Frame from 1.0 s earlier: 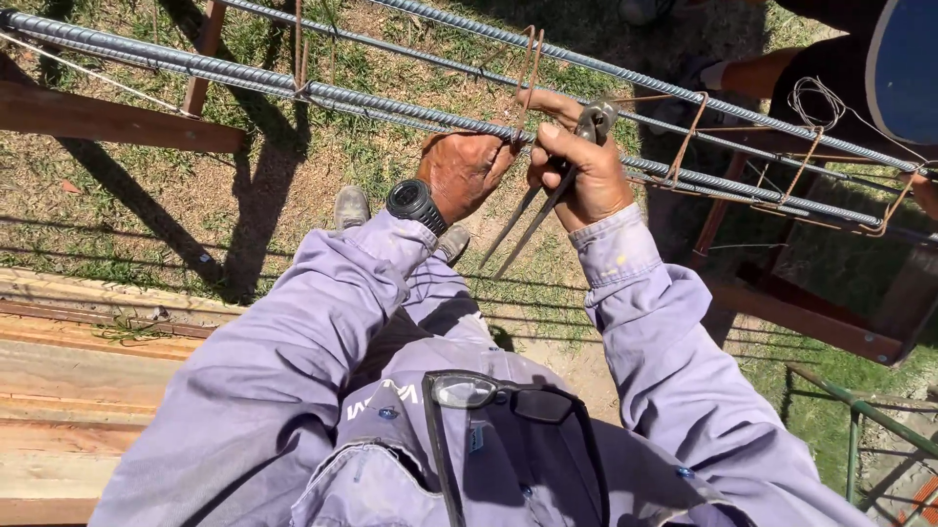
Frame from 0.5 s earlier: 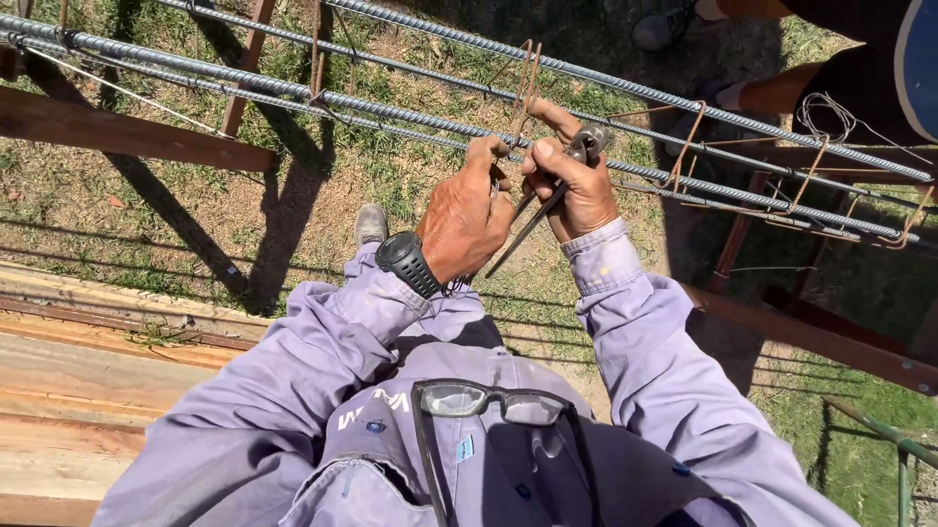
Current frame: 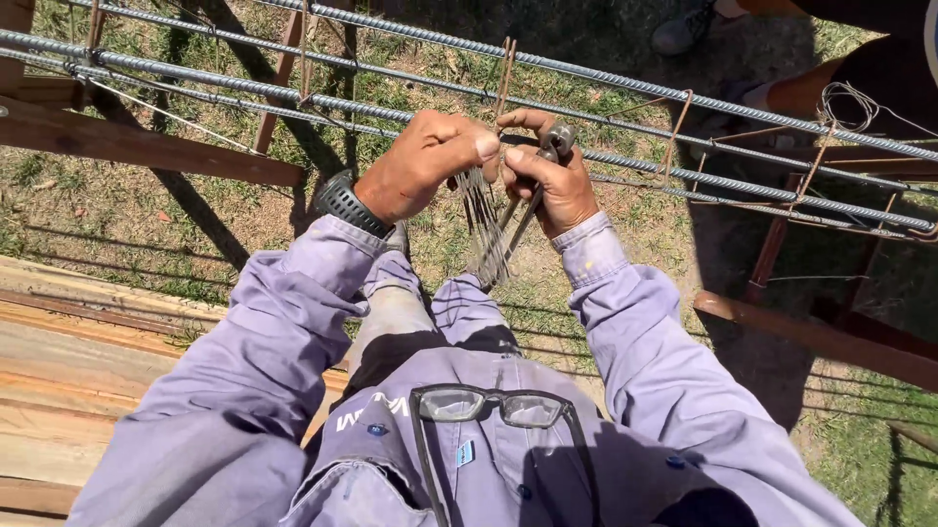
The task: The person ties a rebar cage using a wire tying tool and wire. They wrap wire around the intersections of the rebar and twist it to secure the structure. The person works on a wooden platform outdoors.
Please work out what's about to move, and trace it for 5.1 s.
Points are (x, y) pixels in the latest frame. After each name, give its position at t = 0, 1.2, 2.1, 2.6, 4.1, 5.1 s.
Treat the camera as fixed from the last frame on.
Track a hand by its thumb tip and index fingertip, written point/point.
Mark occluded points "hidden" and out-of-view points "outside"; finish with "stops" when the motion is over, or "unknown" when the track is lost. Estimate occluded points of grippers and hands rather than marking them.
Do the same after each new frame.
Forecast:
steel tying pincers: (532, 195) (479, 215) (639, 81) (515, 94) (609, 184) (570, 102)
bundle of tie wire: (479, 217) (608, 118) (544, 176) (505, 211) (450, 38) (446, 56)
left hand: (491, 151)/(491, 181) (567, 121)/(556, 110) (565, 189)/(555, 173) (509, 205)/(500, 198) (487, 34)/(478, 91) (479, 53)/(495, 123)
right hand: (510, 149)/(506, 114) (469, 211)/(485, 209) (498, 142)/(503, 127) (506, 124)/(527, 128) (615, 242)/(612, 202) (600, 117)/(557, 58)

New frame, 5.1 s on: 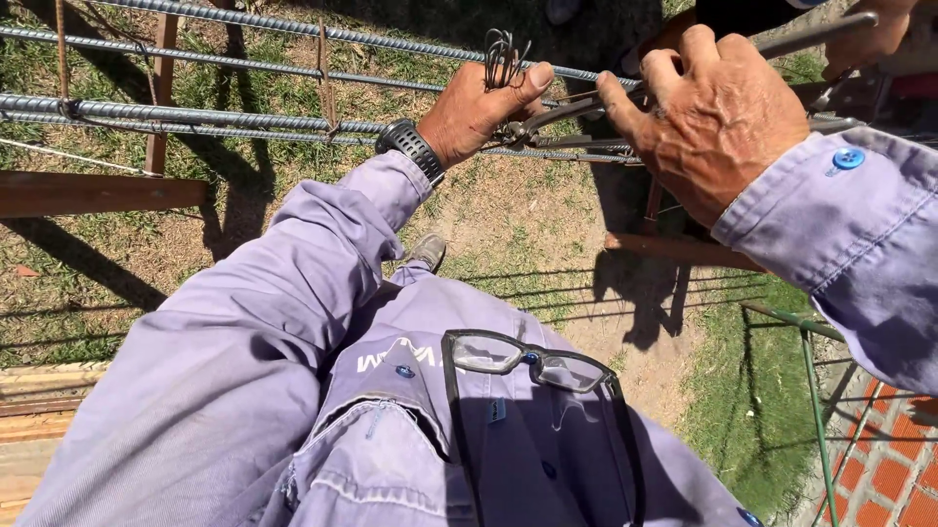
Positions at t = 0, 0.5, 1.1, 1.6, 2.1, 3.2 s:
steel tying pincers: (623, 105) (659, 102) (690, 99) (666, 173) (671, 137) (696, 177)
bundle of tie wire: (503, 70) (512, 61) (646, 79) hidden hidden (530, 133)
left hand: (549, 70)/(543, 125) (555, 71)/(522, 109) (617, 136)/(617, 76) (605, 164)/(621, 139) (614, 165)/(635, 115) (628, 182)/(634, 132)

